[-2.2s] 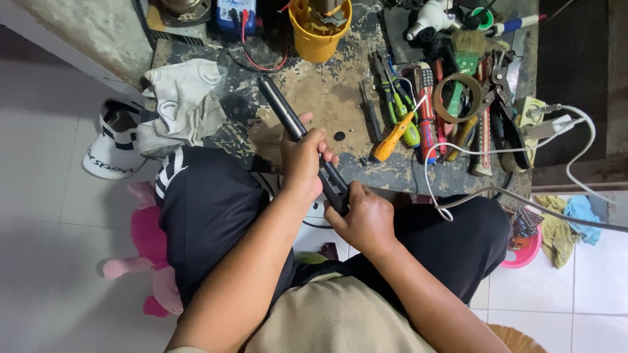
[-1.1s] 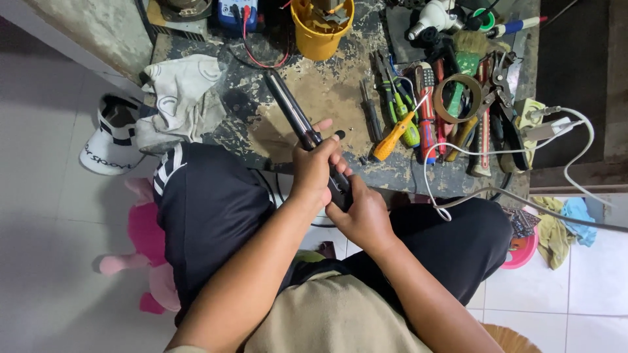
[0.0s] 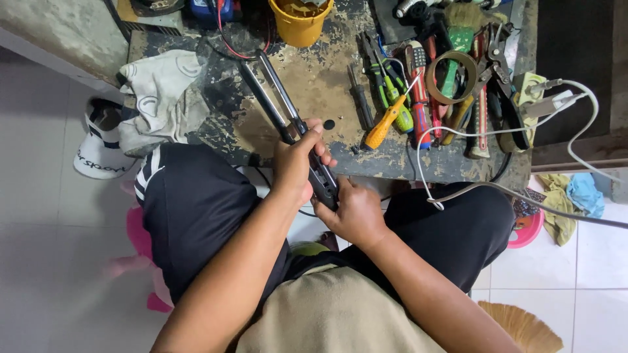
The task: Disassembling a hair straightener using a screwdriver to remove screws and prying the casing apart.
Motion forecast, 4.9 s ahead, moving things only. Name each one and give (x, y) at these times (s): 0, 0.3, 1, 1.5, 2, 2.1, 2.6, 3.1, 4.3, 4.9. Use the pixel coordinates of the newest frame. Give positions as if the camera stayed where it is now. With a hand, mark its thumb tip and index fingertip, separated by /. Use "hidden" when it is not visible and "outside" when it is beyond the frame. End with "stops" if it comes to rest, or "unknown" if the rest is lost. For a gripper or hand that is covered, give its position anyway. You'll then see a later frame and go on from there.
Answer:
black hair straightener: (294, 131) (295, 131) (297, 132) (295, 130) (308, 128) (311, 122) (327, 135) (328, 130) (350, 126) (275, 85)
left hand: (319, 128)/(317, 122) (321, 133)/(326, 142) (327, 133)/(323, 150) (323, 129)/(321, 150) (301, 121)/(333, 138) (302, 121)/(337, 134) (340, 136)/(350, 149) (326, 129)/(337, 136) (297, 148)/(327, 134) (305, 127)/(300, 93)
right hand: (319, 201)/(337, 196) (316, 205)/(336, 193) (318, 205)/(337, 195) (315, 203)/(336, 193) (335, 188)/(336, 208) (337, 186)/(337, 211) (339, 161)/(322, 151) (335, 160)/(323, 169) (339, 147)/(331, 155) (309, 108)/(296, 73)

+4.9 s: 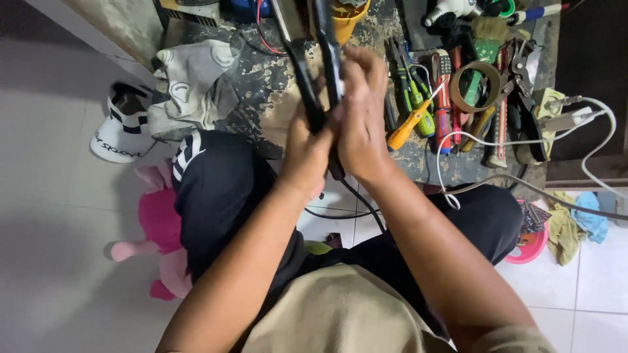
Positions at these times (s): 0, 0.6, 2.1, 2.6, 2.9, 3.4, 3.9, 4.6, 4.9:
black hair straightener: (316, 69) (261, 74) (311, 53) (330, 59) (324, 66) (340, 72) (325, 69) (335, 76) (328, 78)
left hand: (339, 110)/(334, 80) (227, 92)/(282, 73) (280, 94)/(332, 122) (293, 102)/(336, 124) (292, 104)/(341, 135) (309, 107)/(342, 124) (299, 102)/(343, 139) (308, 106)/(346, 136) (298, 105)/(343, 136)
right hand: (349, 89)/(337, 58) (323, 150)/(322, 139) (317, 159)/(341, 146) (319, 161)/(343, 148) (329, 165)/(348, 152) (340, 165)/(348, 160) (339, 167)/(331, 165) (337, 163)/(332, 170) (339, 170)/(342, 166)

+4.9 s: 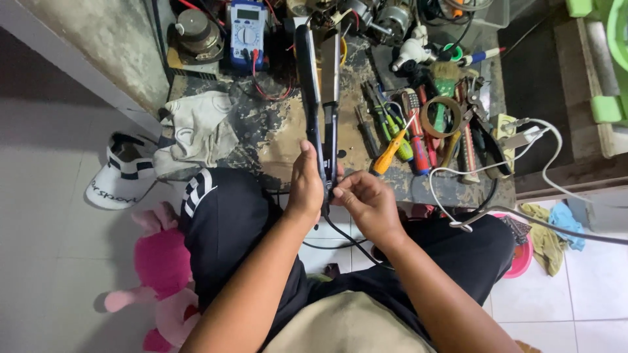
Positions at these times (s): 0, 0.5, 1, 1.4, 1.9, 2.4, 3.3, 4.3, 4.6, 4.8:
black hair straightener: (321, 116) (330, 117) (331, 112) (319, 118) (327, 122) (323, 122) (327, 121) (322, 143) (349, 151) (349, 151)
left hand: (298, 137)/(336, 162) (309, 143)/(338, 163) (315, 145)/(338, 143) (295, 137)/(346, 151) (304, 135)/(345, 174) (297, 135)/(341, 166) (301, 133)/(346, 160) (298, 125)/(332, 133) (341, 137)/(357, 139) (326, 138)/(358, 138)
right hand: (335, 191)/(337, 188) (334, 190)/(340, 189) (333, 188)/(335, 174) (328, 194)/(335, 181) (327, 195)/(330, 185) (343, 185)/(335, 180) (327, 197)/(325, 177) (328, 200)/(331, 180) (334, 178)/(356, 161) (346, 185)/(365, 169)

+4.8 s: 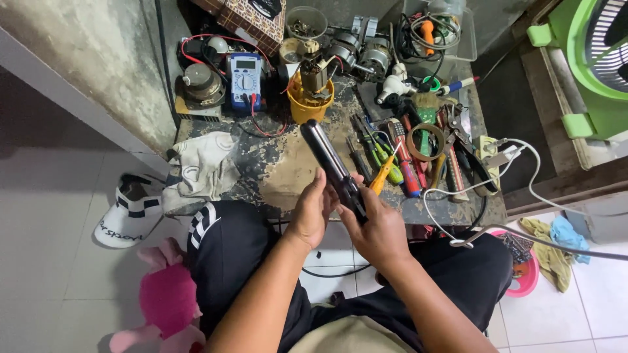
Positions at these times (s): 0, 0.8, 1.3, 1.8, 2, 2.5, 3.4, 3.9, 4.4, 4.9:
black hair straightener: (341, 178) (342, 202) (323, 214) (305, 226) (303, 226) (311, 258) (325, 246) (316, 206) stops
left hand: (319, 168)/(348, 166) (344, 193)/(333, 168) (296, 177)/(308, 158) (236, 200)/(290, 171) (239, 209)/(288, 180) (239, 247)/(289, 203) (308, 239)/(299, 216) (318, 216)/(326, 190) (324, 196)/(329, 213) (340, 201)/(341, 210)
right hand: (341, 210)/(357, 194) (344, 226)/(362, 213) (347, 226)/(328, 226) (314, 250)/(317, 229) (314, 257)/(322, 224) (322, 272)/(330, 248) (362, 287)/(370, 244) (352, 263)/(360, 234) (344, 280)/(348, 248) (345, 281)/(348, 253)

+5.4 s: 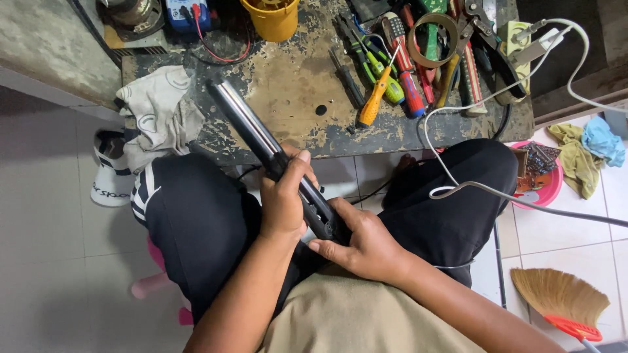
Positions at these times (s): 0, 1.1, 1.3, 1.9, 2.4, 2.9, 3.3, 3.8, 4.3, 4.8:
black hair straightener: (279, 165) (282, 159) (286, 154) (246, 128) (215, 71) (218, 68) (242, 85) (231, 78) (205, 82) (198, 98)
left hand: (303, 153)/(301, 165) (287, 141)/(306, 163) (296, 149)/(317, 159) (239, 106)/(260, 105) (207, 47)/(227, 50) (224, 60)/(246, 69) (260, 78)/(272, 94) (242, 71)/(265, 84) (191, 46)/(223, 63) (198, 58)/(211, 75)
right hand: (314, 246)/(321, 216) (326, 240)/(324, 229) (331, 231)/(332, 234) (330, 202)/(327, 193) (313, 167)/(309, 170) (293, 163)/(286, 147) (283, 170)/(288, 147) (285, 167)/(289, 150) (279, 166)/(284, 150) (281, 176)/(277, 157)

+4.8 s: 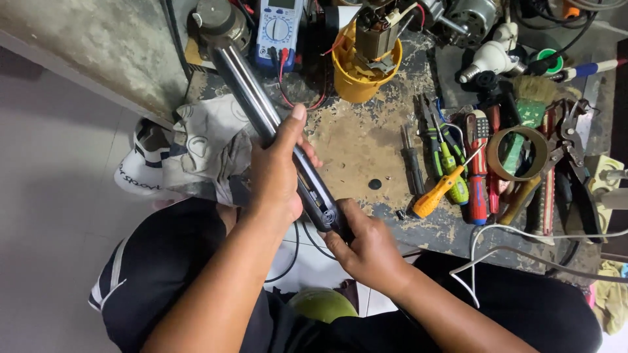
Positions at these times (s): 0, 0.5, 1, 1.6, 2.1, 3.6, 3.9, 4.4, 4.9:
black hair straightener: (279, 143) (321, 127) (314, 135) (306, 142) (313, 138) (328, 120) (330, 121) (338, 136) (321, 158)
left hand: (298, 113)/(301, 128) (302, 138)/(310, 151) (301, 135)/(320, 136) (311, 131)/(327, 136) (313, 128)/(323, 137) (305, 138)/(351, 159) (306, 135)/(351, 161) (321, 146)/(346, 173) (304, 162)/(332, 202)
right hand: (331, 237)/(333, 217) (335, 226)/(335, 250) (330, 222)/(346, 208) (341, 221)/(355, 207) (341, 214)/(356, 195) (324, 235)/(344, 226) (345, 211)/(349, 205) (340, 213)/(341, 212) (327, 233)/(326, 232)

